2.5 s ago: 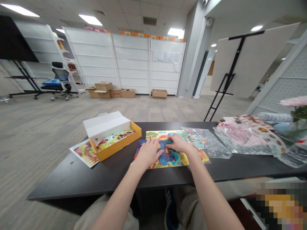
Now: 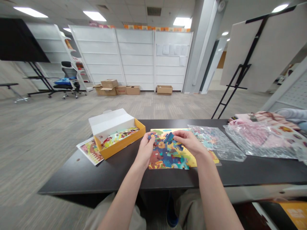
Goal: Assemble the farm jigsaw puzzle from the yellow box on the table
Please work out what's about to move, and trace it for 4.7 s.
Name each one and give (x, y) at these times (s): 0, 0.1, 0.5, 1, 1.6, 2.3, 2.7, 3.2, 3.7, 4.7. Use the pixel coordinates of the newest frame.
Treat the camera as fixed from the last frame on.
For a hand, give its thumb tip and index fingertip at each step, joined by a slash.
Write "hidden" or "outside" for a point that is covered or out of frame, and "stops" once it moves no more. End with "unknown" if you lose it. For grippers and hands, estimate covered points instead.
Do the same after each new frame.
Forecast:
small clump of blue and teal puzzle pieces: (170, 139) (164, 141) (160, 141) (164, 140) (222, 159) hidden hidden hidden hidden hidden
large bunch of dark blue puzzle pieces: (164, 157) (164, 157) (165, 158) (165, 158) (165, 158) (165, 158) (164, 154) (169, 155) (170, 155) (163, 145)
left hand: (157, 135)/(155, 134) (157, 134)/(158, 135) (164, 141)/(160, 136) (165, 142)/(166, 133) (180, 147)/(178, 137) (170, 161)/(169, 152) (174, 169)/(175, 155) (176, 168)/(179, 145) (172, 170)/(173, 149) (165, 147)/(166, 147)
right hand: (171, 138)/(170, 137) (167, 140)/(166, 139) (165, 135)/(171, 135) (164, 140)/(167, 139) (226, 160)/(225, 158) (223, 154)/(223, 154) (184, 165)/(181, 154) (180, 161)/(177, 158) (177, 158)/(177, 155) (165, 148)/(168, 143)

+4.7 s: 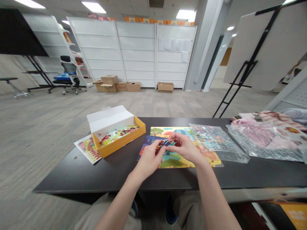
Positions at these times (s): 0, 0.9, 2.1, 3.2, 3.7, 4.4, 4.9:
large bunch of dark blue puzzle pieces: (163, 145) (160, 145) (156, 147) (150, 148) (142, 147) (146, 148) (145, 146)
left hand: (166, 147)/(167, 146) (161, 141)/(157, 138) (164, 143)/(159, 136) (163, 144)/(159, 136) (143, 136)/(141, 133) (151, 141)/(147, 134) (154, 141)/(150, 134)
right hand: (166, 147)/(169, 142) (166, 143)/(169, 140) (165, 137)/(166, 139) (164, 140)/(165, 141) (159, 152)/(166, 150) (163, 149)/(165, 146) (168, 139)/(169, 136)

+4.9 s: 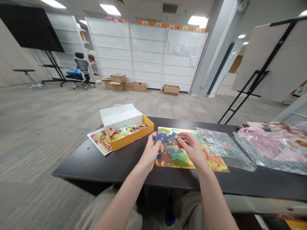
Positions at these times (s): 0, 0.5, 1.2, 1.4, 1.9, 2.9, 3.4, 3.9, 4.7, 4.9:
large bunch of dark blue puzzle pieces: (164, 141) (159, 144) (159, 143) (162, 144) (156, 142) (150, 139) (155, 140) (150, 139) (177, 141) (190, 141)
left hand: (163, 140)/(159, 133) (155, 135)/(155, 132) (156, 139)/(155, 135) (158, 138)/(155, 134) (155, 137)/(153, 132) (149, 134)/(144, 129) (156, 137)/(152, 131) (149, 134)/(144, 129) (178, 142)/(173, 132) (189, 142)/(183, 133)
right hand: (177, 139)/(177, 137) (166, 150)/(170, 150) (170, 155)/(172, 153) (173, 145)/(177, 141) (169, 140)/(167, 133) (174, 138)/(176, 139) (164, 142)/(164, 140) (163, 149)/(166, 149) (179, 142)/(178, 138) (193, 142)/(196, 137)

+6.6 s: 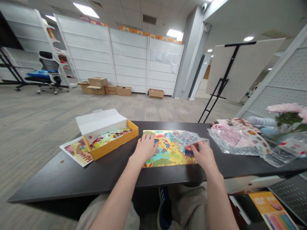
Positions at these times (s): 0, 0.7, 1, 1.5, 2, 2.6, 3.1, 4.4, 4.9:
large bunch of dark blue puzzle pieces: (190, 152) (192, 154) (190, 155) (193, 156) (190, 154) (185, 148) hidden hidden hidden
small navy puzzle section: (154, 141) (159, 148) (159, 148) (159, 148) (161, 149) (162, 149) (162, 149) (191, 156) (192, 153)
left hand: (157, 144)/(156, 136) (163, 151)/(159, 147) (162, 150)/(159, 147) (162, 147)/(156, 144) (164, 151)/(161, 146) (162, 152)/(164, 143) (162, 153)/(163, 146) (184, 166)/(184, 152) (176, 158)/(183, 153)
right hand: (192, 146)/(192, 147) (192, 148)/(192, 146) (188, 145)/(185, 144) (191, 159)/(193, 154) (188, 153)/(193, 154) (182, 144)/(184, 146) (191, 146)/(190, 145) (199, 156)/(198, 156) (203, 154)/(200, 151)

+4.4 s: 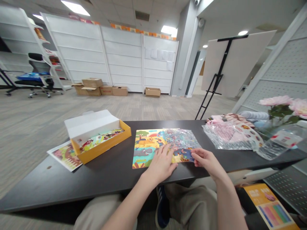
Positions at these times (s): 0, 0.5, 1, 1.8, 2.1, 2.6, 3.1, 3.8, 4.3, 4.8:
small navy puzzle section: (183, 154) (185, 151) (192, 152) hidden hidden hidden hidden hidden hidden hidden
clear plastic bag of puzzle pieces: (181, 139) (181, 140) (182, 142) (180, 157) (204, 142) (222, 135) stops
empty clear plastic bag: (226, 135) (226, 135) (226, 135) (226, 135) (226, 135) (226, 135) (222, 124) (216, 104) (147, 123) (146, 132)
left hand: (177, 164)/(176, 150) (169, 156)/(175, 151) (174, 151)/(174, 153) (199, 188)/(207, 175) (187, 182)/(193, 167) (175, 173)/(179, 169) (166, 168)/(168, 162) (165, 169)/(164, 161) (151, 155)/(152, 152) (143, 159)/(141, 159)
right hand: (191, 153)/(191, 154) (196, 151)/(194, 148) (201, 156)/(203, 152) (201, 150)/(205, 155) (214, 127)/(217, 130) (238, 124)/(237, 128) unknown

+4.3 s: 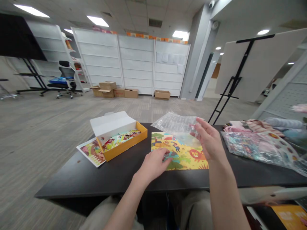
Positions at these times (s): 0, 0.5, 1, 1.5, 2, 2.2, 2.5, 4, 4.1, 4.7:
empty clear plastic bag: (177, 127) (167, 135) (167, 139) (165, 137) stops
left hand: (170, 158)/(170, 155) (161, 162)/(159, 161) (156, 172)/(157, 163) (157, 168)/(158, 161) (158, 163)/(158, 157) (157, 163)/(158, 157) (157, 167)/(160, 159) (167, 173)/(167, 156) (168, 175)/(167, 157) (168, 174)/(170, 156)
right hand: (193, 124)/(193, 118) (165, 143)/(165, 133) (160, 148)/(156, 144) (163, 150)/(162, 152) (171, 167)/(167, 158) (171, 164)/(167, 160) (169, 161)/(169, 160) (169, 160)/(167, 156) (168, 161)/(167, 157) (171, 156)/(172, 155)

